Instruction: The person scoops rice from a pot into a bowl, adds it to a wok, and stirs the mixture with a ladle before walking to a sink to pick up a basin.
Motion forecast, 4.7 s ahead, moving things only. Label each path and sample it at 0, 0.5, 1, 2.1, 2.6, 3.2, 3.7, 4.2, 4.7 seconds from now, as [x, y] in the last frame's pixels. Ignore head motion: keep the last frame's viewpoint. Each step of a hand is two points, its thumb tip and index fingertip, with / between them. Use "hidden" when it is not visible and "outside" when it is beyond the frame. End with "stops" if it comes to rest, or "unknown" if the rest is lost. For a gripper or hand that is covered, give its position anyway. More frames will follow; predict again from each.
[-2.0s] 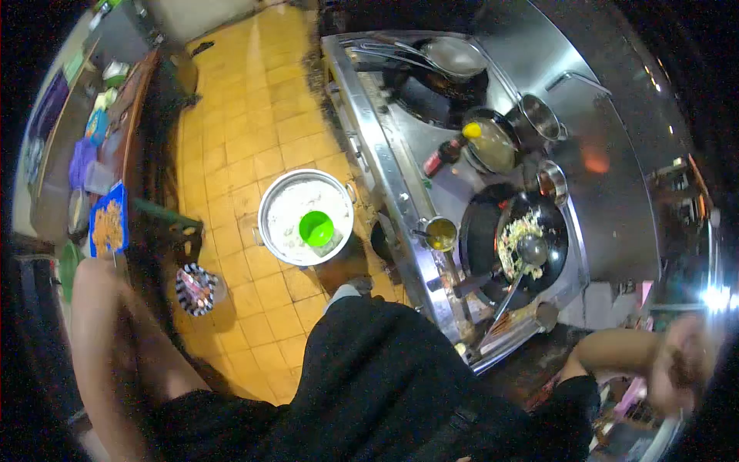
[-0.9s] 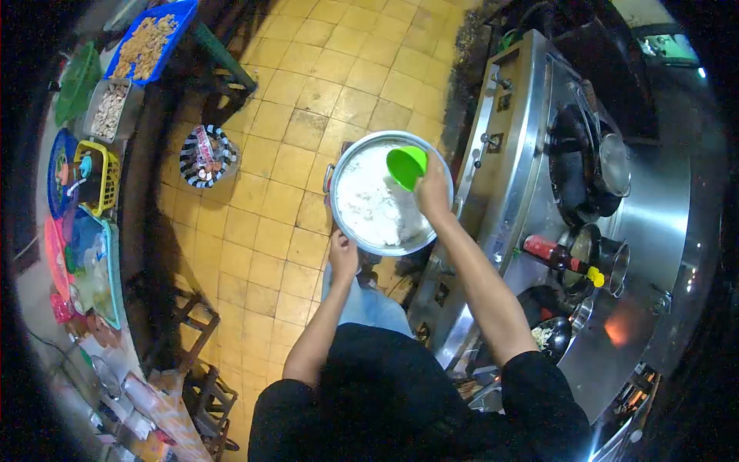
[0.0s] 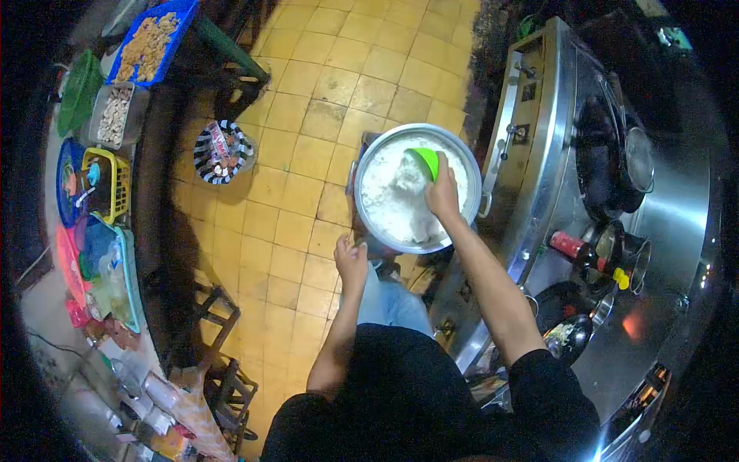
green plastic bowl: [425, 162] [385, 194] [407, 170] [410, 190] [389, 208] [405, 195] [398, 166] [398, 198] [438, 215]
left hand: [363, 241]/[349, 232] [376, 237]/[362, 219] [373, 235]/[362, 223] [381, 240]/[370, 224] [374, 239]/[368, 224] [373, 241]/[368, 224] [372, 228]/[359, 210] [370, 232]/[361, 212] [406, 209]/[403, 192]
right hand: [434, 179]/[441, 148] [396, 215]/[403, 183] [426, 186]/[427, 162] [424, 211]/[427, 180] [396, 227]/[406, 192] [408, 211]/[414, 191] [405, 186]/[420, 159] [405, 215]/[411, 182] [446, 237]/[451, 211]

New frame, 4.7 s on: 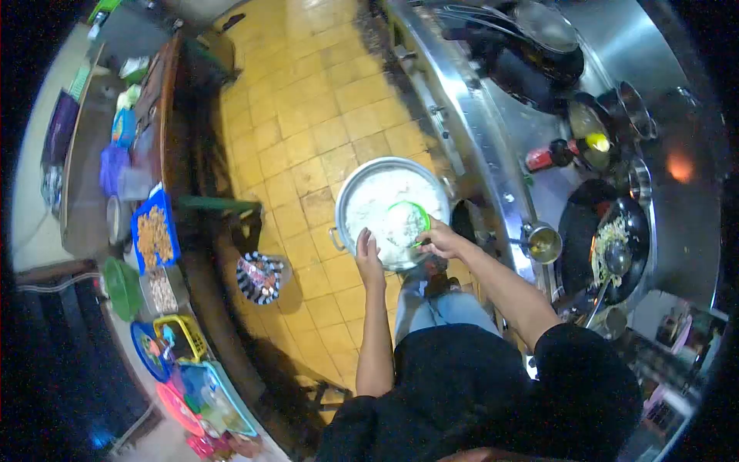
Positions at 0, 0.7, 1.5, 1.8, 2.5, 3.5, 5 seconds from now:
green plastic bowl: [409, 224] [604, 243] [404, 170] [405, 198] [398, 237] [370, 220] [508, 214]
left hand: [372, 239]/[365, 228] [542, 234]/[542, 222] [382, 264]/[378, 261] [382, 266]/[371, 262] [379, 274]/[369, 265] [373, 270]/[358, 263] [495, 210]/[506, 198]
right hand: [420, 236]/[413, 214] [610, 274]/[614, 264] [409, 173]/[397, 156] [407, 204]/[387, 190] [387, 256]/[386, 224] [378, 234]/[356, 213] [534, 254]/[535, 239]

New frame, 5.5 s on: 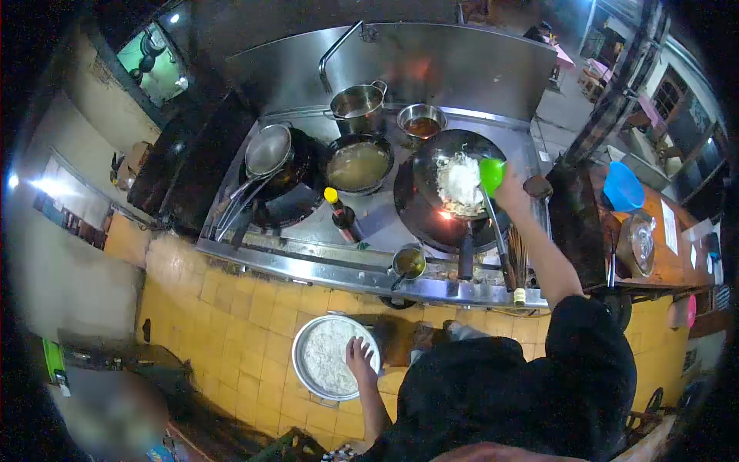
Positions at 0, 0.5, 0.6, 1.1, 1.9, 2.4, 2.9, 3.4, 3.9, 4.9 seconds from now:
green plastic bowl: [491, 176] [337, 353] [333, 350] [335, 353] [329, 350] stops
black wok with a handle: [458, 174] [458, 174] [458, 174] [458, 174] [470, 174] [477, 194] [469, 189] [459, 175] stops
long metal ladle: [493, 222] [493, 222] [493, 222] [504, 205] [498, 210] [515, 225] [527, 204] [512, 168] [483, 145] [490, 177]
left hand: [357, 337]/[355, 333] [313, 351]/[315, 348] [325, 352]/[323, 353] [349, 344]/[334, 341] [487, 245]/[487, 252] [508, 272]/[509, 276] [489, 262]/[486, 265] [461, 281]/[450, 275] [430, 301]/[428, 300] [411, 328]/[405, 328]
right hand: [492, 186]/[503, 164] [436, 275]/[436, 258] [489, 246]/[494, 227] [524, 258]/[531, 245] [520, 235]/[523, 237] [557, 257]/[552, 245] [564, 255]/[561, 237] [540, 158]/[535, 155] [530, 103]/[511, 107] [478, 125]/[475, 128]

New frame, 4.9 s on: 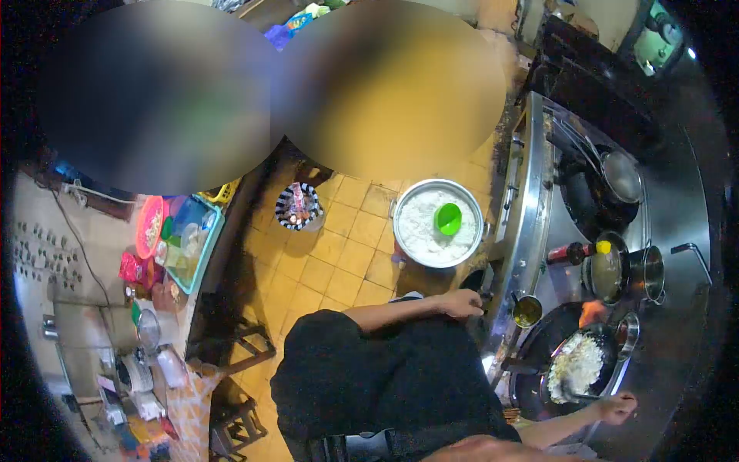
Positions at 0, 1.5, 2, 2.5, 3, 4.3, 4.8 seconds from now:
black wok with a handle: [581, 367] [574, 381] [578, 382] [582, 375] [589, 375] stops
long metal ladle: [587, 398] [549, 417] [546, 411] [554, 433] [593, 410] [611, 409] [612, 405]
left hand: [480, 310]/[477, 303] [523, 389]/[520, 389] [508, 405]/[505, 402] [522, 386]/[521, 384] [495, 357]/[498, 355] [497, 341]/[493, 336] [497, 332]/[494, 329]
right hand: [634, 392]/[630, 389] [500, 455]/[521, 448] [492, 443]/[511, 437] [501, 456]/[517, 458] [593, 438]/[593, 431] [637, 415]/[630, 413] [634, 418]/[626, 417]

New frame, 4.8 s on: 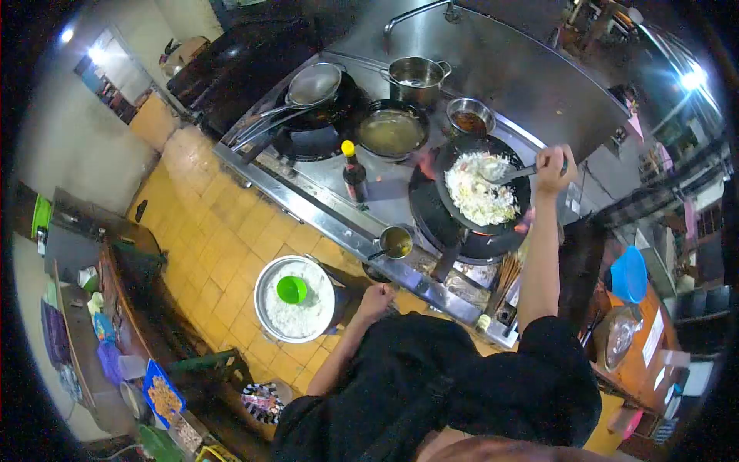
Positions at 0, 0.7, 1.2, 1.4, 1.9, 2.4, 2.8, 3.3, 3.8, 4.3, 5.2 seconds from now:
long metal ladle: [521, 172] [521, 177] [522, 180] [528, 178] [522, 173] [518, 180] [518, 178] [509, 186] [512, 195] [515, 190] [517, 187]
right hand: [549, 141]/[544, 151] [555, 142]/[549, 152] [551, 146]/[545, 155] [561, 144]/[554, 155] [554, 125]/[548, 130] [558, 131]/[553, 138] [560, 148]/[552, 158] [559, 152]/[550, 164] [540, 162]/[535, 172] [531, 177]/[528, 182] [552, 154]/[549, 156]

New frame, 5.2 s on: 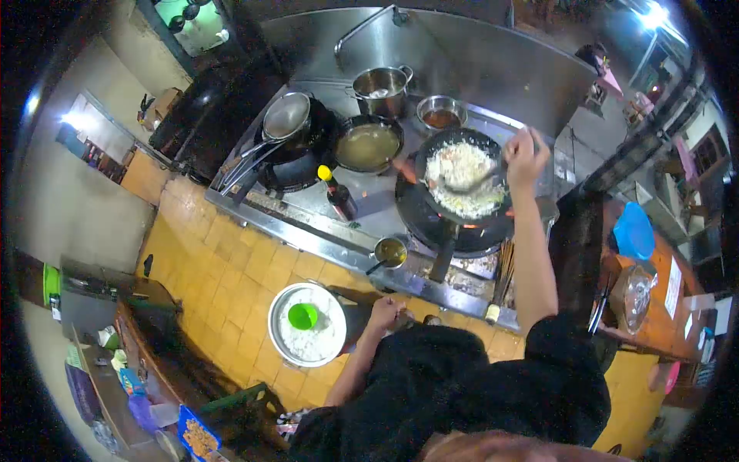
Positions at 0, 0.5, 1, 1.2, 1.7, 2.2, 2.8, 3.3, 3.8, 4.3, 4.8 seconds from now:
black wok with a handle: [463, 176] [463, 176] [463, 176] [463, 176] [463, 176] [469, 177] [469, 195] [472, 210] stops
long metal ladle: [488, 174] [479, 167] [476, 160] [469, 161] [473, 179] [482, 214] [491, 243] [491, 246] [488, 264] [488, 259] [492, 248]
left hand: [403, 299]/[398, 305] [404, 295]/[397, 302] [402, 296]/[393, 302] [403, 298]/[394, 303] [424, 289]/[418, 286] [458, 260]/[456, 267] [464, 271]/[463, 276] [477, 304]/[474, 308] [470, 293]/[468, 300] [464, 274]/[461, 281] [467, 289]/[465, 299]
right hand: [516, 132]/[513, 136] [514, 128]/[510, 131] [502, 120]/[499, 132] [503, 118]/[499, 132] [501, 132]/[495, 145] [489, 234]/[490, 225] [538, 296]/[527, 272] [519, 309]/[518, 284] [514, 324]/[514, 296] [509, 322]/[511, 294] [514, 311]/[515, 287]

